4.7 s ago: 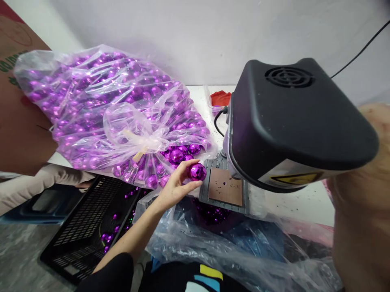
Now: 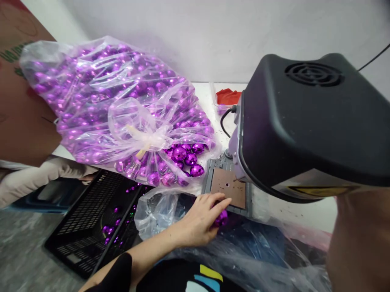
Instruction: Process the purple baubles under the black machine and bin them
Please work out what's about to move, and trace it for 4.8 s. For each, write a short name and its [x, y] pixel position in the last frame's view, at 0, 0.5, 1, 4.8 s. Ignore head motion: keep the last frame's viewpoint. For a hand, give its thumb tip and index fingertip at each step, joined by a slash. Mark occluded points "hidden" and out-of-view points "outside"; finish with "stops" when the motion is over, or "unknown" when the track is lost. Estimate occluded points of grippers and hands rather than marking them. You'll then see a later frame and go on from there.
shiny purple bauble: [197, 170] [198, 171] [214, 182] hidden
shiny purple bauble: [191, 160] [191, 160] [191, 160] [206, 168]
left hand: [218, 229]/[234, 201] [201, 175]/[205, 165] [220, 193]/[219, 175] [209, 169]/[211, 157]

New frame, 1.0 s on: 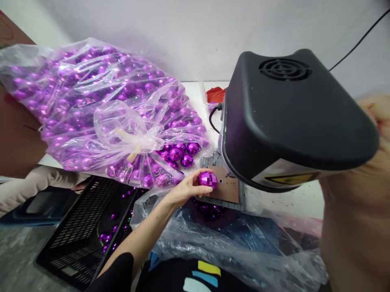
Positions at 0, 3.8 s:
shiny purple bauble: [187, 161] [199, 167]
left hand: [213, 191]/[213, 173] [202, 168]/[204, 155]
right hand: [338, 112]/[315, 125] [348, 108]/[317, 125]

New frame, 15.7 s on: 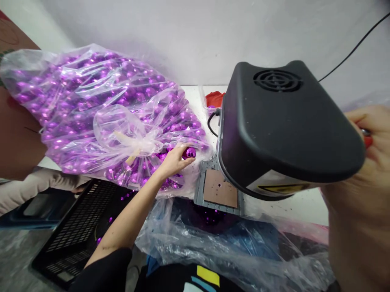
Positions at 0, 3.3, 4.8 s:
shiny purple bauble: hidden [216, 178] [220, 186]
left hand: [192, 159]/[196, 148] [220, 188]/[217, 170] [230, 193]/[226, 179]
right hand: [326, 124]/[313, 133] [333, 119]/[315, 131] unknown

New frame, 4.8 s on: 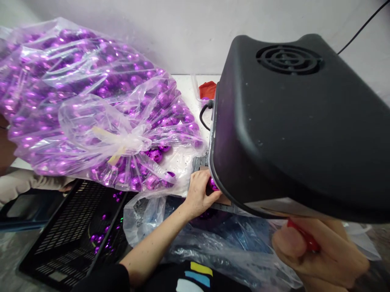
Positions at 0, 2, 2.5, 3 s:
shiny purple bauble: hidden [178, 163] [204, 179] [209, 177]
left hand: [224, 191]/[220, 176] [182, 171]/[186, 155] [208, 181]/[209, 169] [219, 186]/[213, 170]

